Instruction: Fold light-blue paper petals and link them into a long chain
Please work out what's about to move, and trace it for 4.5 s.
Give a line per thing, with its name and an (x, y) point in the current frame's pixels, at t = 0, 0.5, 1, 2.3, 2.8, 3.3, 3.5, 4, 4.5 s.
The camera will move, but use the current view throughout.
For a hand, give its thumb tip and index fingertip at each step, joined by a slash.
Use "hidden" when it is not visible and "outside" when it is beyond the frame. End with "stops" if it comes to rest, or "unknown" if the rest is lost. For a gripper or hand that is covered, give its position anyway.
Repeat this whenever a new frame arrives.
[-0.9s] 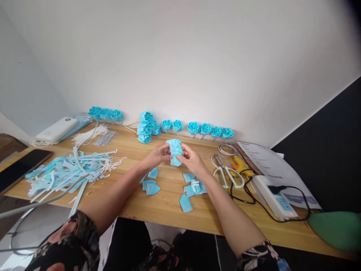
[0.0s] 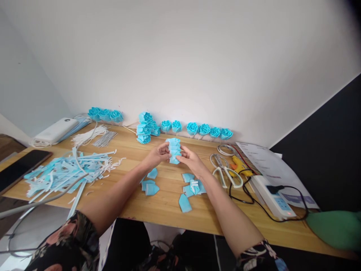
left hand: (174, 156)/(175, 145) (171, 152)/(173, 140) (174, 155)/(176, 144) (171, 151)/(172, 140) (172, 155)/(175, 142) (174, 157)/(177, 145) (172, 154)/(175, 142) (172, 153)/(173, 140) (178, 167)/(185, 155)
right hand: (176, 156)/(174, 145) (179, 154)/(177, 142) (176, 157)/(175, 145) (181, 152)/(181, 143) (176, 157)/(177, 142) (176, 156)/(176, 143) (176, 156)/(176, 142) (182, 151)/(180, 142) (191, 143)/(180, 146)

